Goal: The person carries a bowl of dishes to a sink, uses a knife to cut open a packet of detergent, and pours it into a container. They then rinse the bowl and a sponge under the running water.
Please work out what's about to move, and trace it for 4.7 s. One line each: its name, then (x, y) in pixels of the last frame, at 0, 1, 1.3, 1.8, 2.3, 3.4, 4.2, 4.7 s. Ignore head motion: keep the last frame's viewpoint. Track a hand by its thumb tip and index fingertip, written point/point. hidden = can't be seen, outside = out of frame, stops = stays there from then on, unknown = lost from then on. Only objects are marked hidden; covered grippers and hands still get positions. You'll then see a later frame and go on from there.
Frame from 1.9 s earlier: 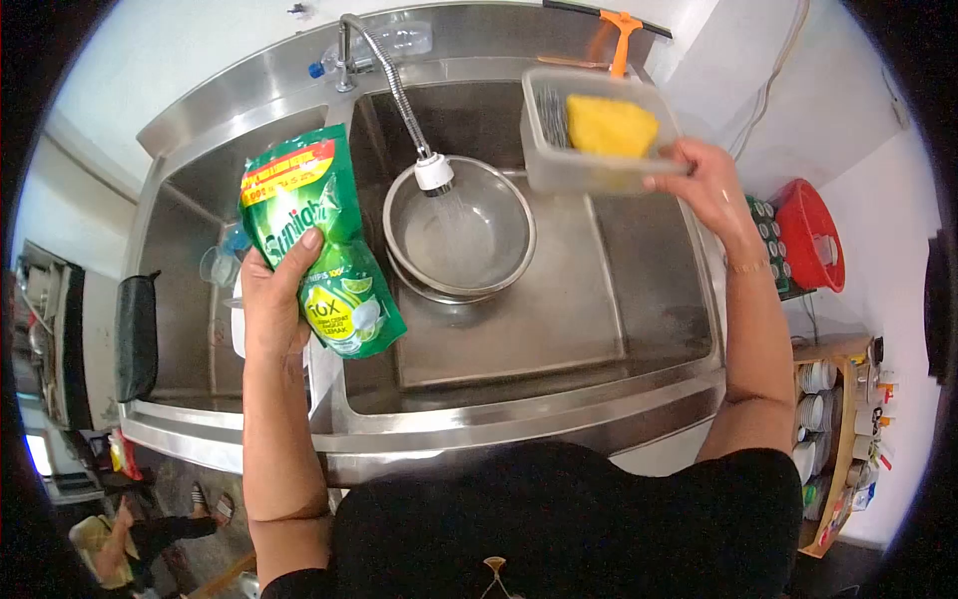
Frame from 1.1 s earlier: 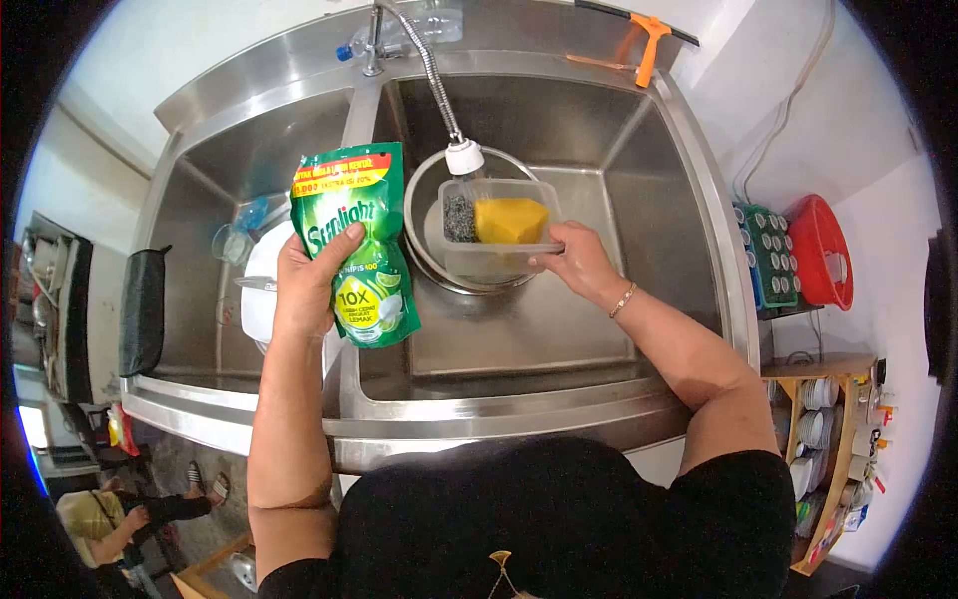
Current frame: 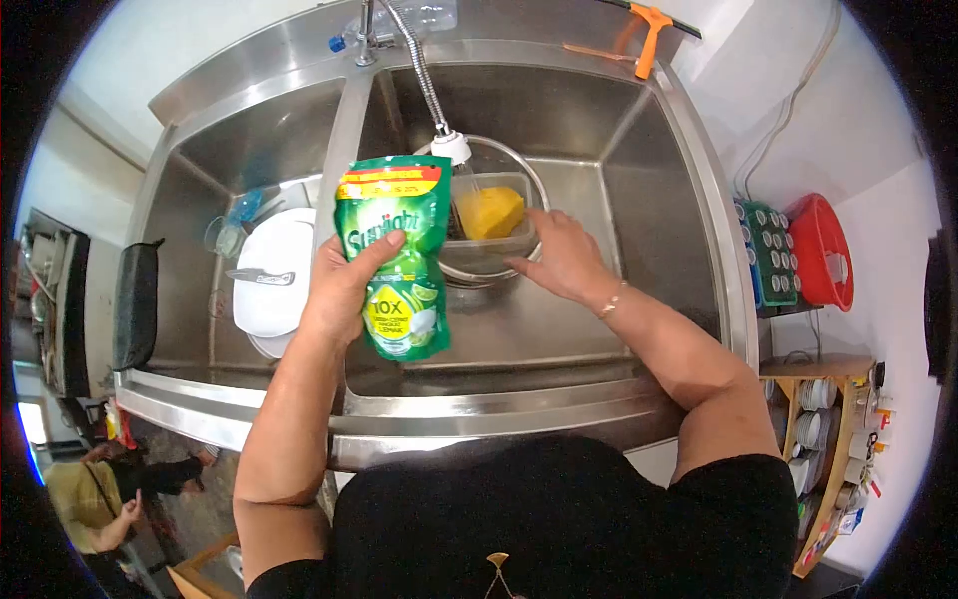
green Sunlight detergent pouch: (397, 256) (515, 227) (512, 230) (518, 234) (528, 247) (535, 269) (531, 277) (526, 270)
left hand: (400, 232)/(399, 220) (537, 196)/(538, 207) (528, 195)/(533, 204) (516, 202)/(528, 216) (526, 214)/(539, 224) (550, 234)/(565, 248) (550, 241)/(551, 253) (550, 245)/(548, 246)
right hand: (522, 252)/(528, 218) (507, 173)/(512, 181) (498, 177)/(504, 184) (496, 188)/(503, 194) (509, 200)/(520, 204) (541, 214)/(552, 220) (525, 228)/(532, 229) (531, 211)/(531, 213)

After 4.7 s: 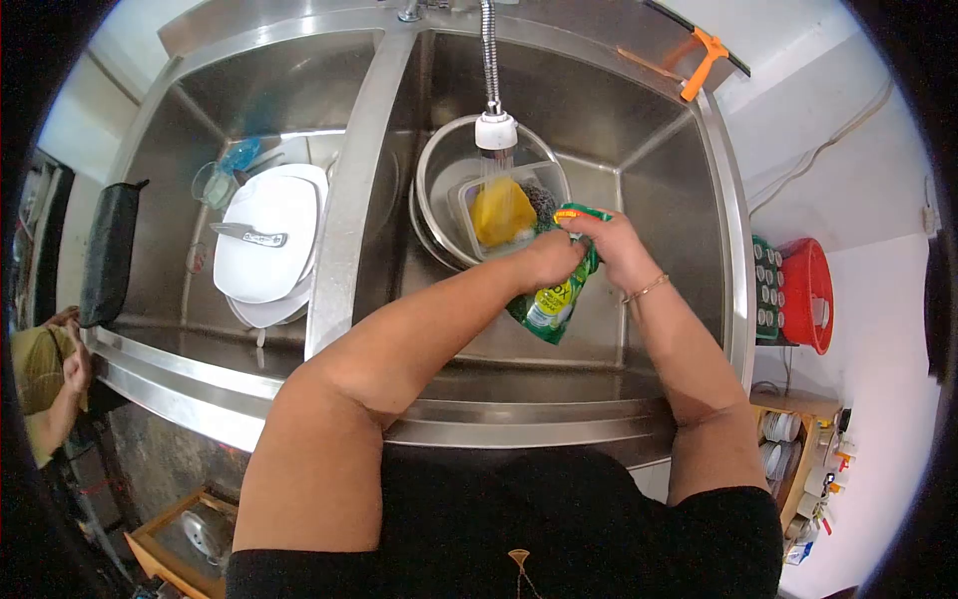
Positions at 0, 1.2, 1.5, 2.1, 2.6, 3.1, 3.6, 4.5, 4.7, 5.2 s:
green Sunlight detergent pouch: (563, 277) (496, 378) (519, 234) (156, 307) (154, 295) hidden hidden hidden hidden hidden
yellow sponge: (501, 211) (501, 211) (501, 211) (501, 211) (501, 211) (515, 202) (525, 196) (505, 217) (510, 219) (515, 220)
left hand: (575, 250)/(570, 250) (540, 305)/(488, 260) (512, 409)/(491, 370) (278, 356)/(296, 352) (200, 311)/(217, 289) (473, 330)/(472, 290) (506, 186)/(478, 185) (494, 185)/(485, 180) (494, 180)/(486, 179) (505, 183)/(497, 176)
right hand: (570, 214)/(566, 215) (608, 273)/(638, 288) (572, 169)/(609, 159) (143, 280)/(150, 274) (197, 313)/(201, 305) (394, 254)/(411, 245) (543, 193)/(554, 188) (505, 205)/(505, 180) (509, 197)/(508, 183) (509, 201)/(515, 178)

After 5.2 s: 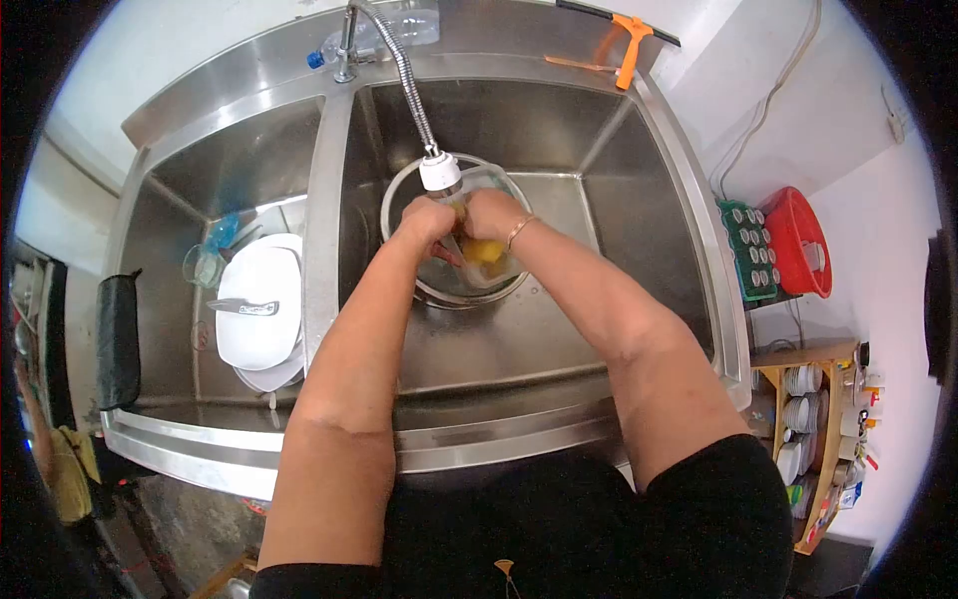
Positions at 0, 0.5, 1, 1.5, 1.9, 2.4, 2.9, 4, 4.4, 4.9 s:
clear rectangular plastic container: (484, 229) (492, 231) (494, 227) (464, 232) (470, 233) (497, 228) (583, 268) (603, 326) stops
yellow sponge: (481, 247) (484, 241) (495, 240) (467, 245) (461, 242) (494, 235) (595, 281) (609, 330) stops
left hand: (461, 215)/(454, 210) (461, 222)/(461, 215) (459, 217)/(458, 214) (428, 216)/(425, 222) (443, 218)/(438, 221) (448, 210)/(451, 209) (471, 229)/(465, 230) (400, 209)/(377, 195) (401, 215)/(381, 203) (400, 215)/(378, 203)
right hand: (471, 231)/(472, 207) (483, 240)/(482, 209) (526, 217)/(528, 216) (496, 229)/(498, 226) (478, 245)/(476, 219) (514, 210)/(531, 198) (605, 251)/(601, 249) (566, 225)/(566, 229) (519, 233)/(535, 230) (532, 233)/(538, 230)

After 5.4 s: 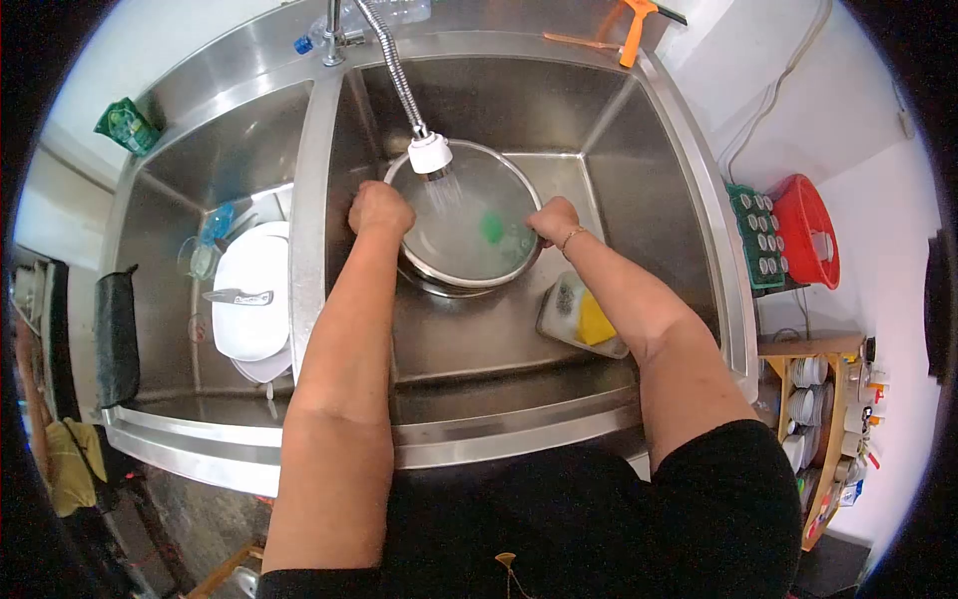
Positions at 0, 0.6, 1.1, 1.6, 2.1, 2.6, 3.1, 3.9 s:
stainless steel bowl: (463, 213) (487, 204) (559, 216) (583, 236) stops
left hand: (394, 205)/(368, 191) (408, 205)/(398, 205) (491, 202)/(468, 236) (513, 216)/(494, 253) (511, 221)/(489, 255) (507, 225)/(485, 256) (509, 229)/(484, 254) (509, 234)/(487, 260)
right hand: (532, 217)/(537, 222) (557, 198)/(562, 191) (628, 195)/(625, 185) (649, 216)/(647, 206) (651, 204)/(651, 198) (649, 202)/(648, 198) (652, 198)/(651, 197) (656, 196)/(656, 198)

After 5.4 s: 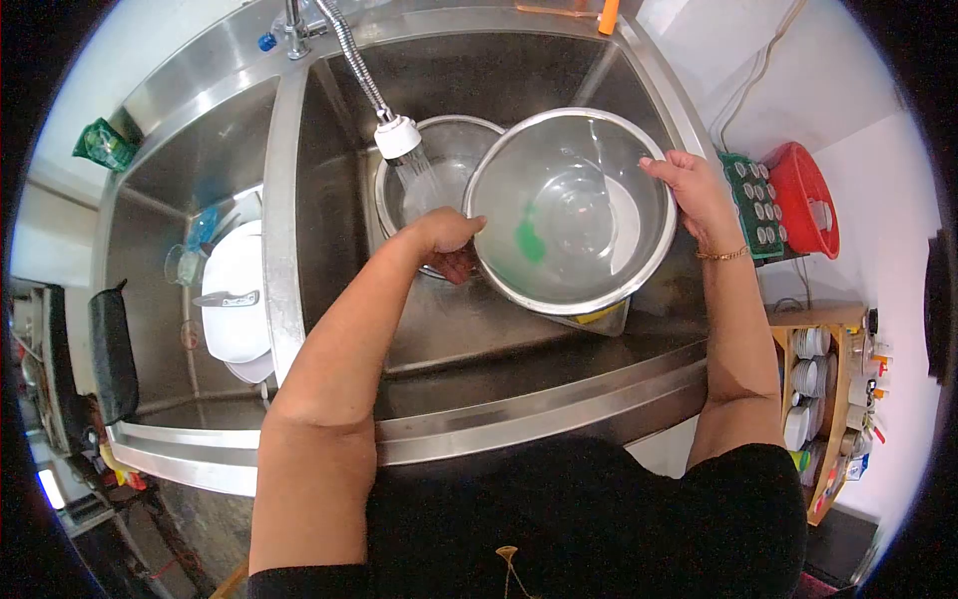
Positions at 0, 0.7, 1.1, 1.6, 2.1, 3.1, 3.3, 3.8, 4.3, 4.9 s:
stainless steel bowl: (570, 211) (570, 208) (569, 206) (574, 201) (575, 196) (576, 191) (575, 188) (577, 182) stops
left hand: (487, 216)/(470, 242) (488, 215)/(470, 244) (486, 218)/(469, 244) (488, 215)/(476, 244) (488, 208)/(479, 236) (490, 201)/(480, 224) (487, 198)/(480, 224) (488, 187)/(486, 216) (480, 184)/(486, 217) (476, 177)/(487, 209)
right hand: (644, 158)/(648, 169) (646, 151)/(658, 168) (650, 147)/(659, 165) (656, 145)/(662, 163) (662, 141)/(666, 161) (664, 143)/(670, 161) (664, 143)/(669, 161) (670, 146)/(673, 161) stops

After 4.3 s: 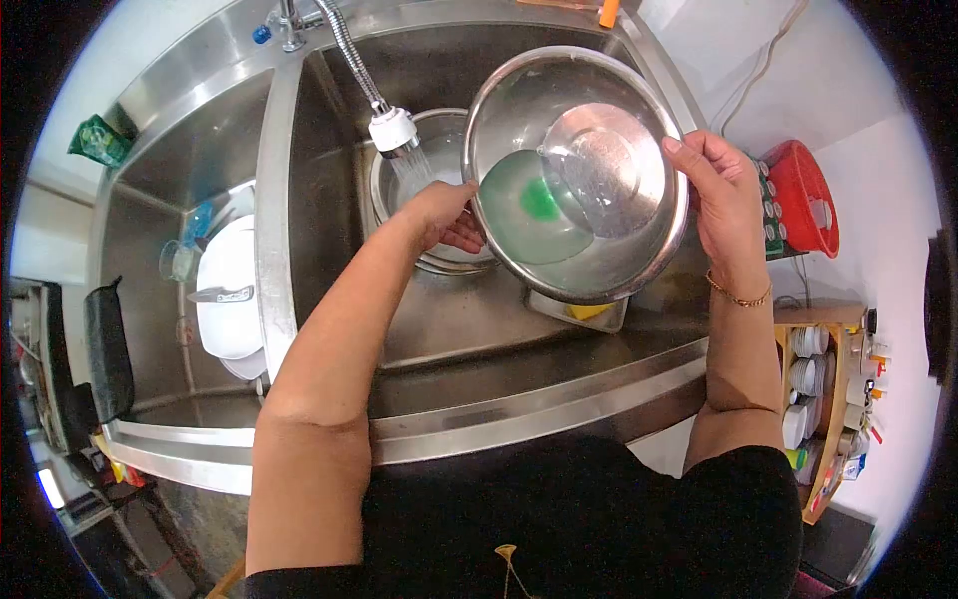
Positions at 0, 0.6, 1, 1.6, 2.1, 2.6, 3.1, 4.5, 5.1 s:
stainless steel bowl: (576, 174) (577, 172) (578, 170) (577, 170) (576, 172) (575, 174) (573, 175) (578, 173) (549, 119)
left hand: (477, 177)/(483, 211) (473, 170)/(484, 202) (475, 168)/(488, 200) (477, 168)/(487, 200) (478, 169)/(488, 202) (476, 169)/(489, 199) (480, 174)/(491, 199) (479, 168)/(487, 205) (410, 73)/(407, 59)
right hand: (672, 139)/(672, 154) (672, 143)/(672, 155) (671, 143)/(677, 163) (670, 145)/(674, 162) (671, 146)/(673, 161) (668, 151)/(668, 163) (663, 155)/(664, 166) (675, 148)/(678, 158) (727, 115)/(700, 108)

